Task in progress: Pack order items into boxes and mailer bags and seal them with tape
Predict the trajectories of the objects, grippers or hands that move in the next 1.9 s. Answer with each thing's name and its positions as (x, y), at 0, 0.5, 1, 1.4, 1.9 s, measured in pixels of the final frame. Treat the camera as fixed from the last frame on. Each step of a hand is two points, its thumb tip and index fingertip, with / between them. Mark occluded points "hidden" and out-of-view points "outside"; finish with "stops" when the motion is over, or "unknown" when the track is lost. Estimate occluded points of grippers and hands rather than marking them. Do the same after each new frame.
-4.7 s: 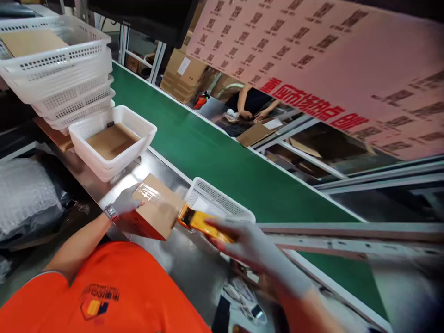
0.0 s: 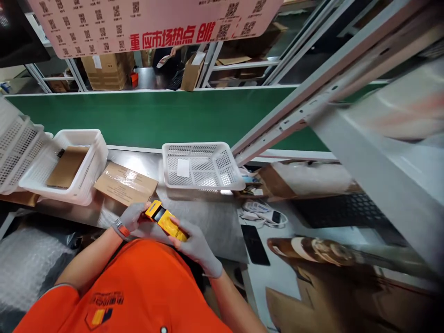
yellow tape dispenser: (166, 220) (171, 213) (164, 209) (166, 211) (161, 209)
left hand: (152, 198)/(155, 207) (132, 180)/(133, 183) (113, 172)/(114, 167) (146, 189)/(135, 176) (146, 188)/(134, 176)
right hand: (169, 237)/(167, 219) (174, 224)/(168, 209) (170, 220)/(165, 207) (172, 223)/(166, 210) (167, 218)/(163, 206)

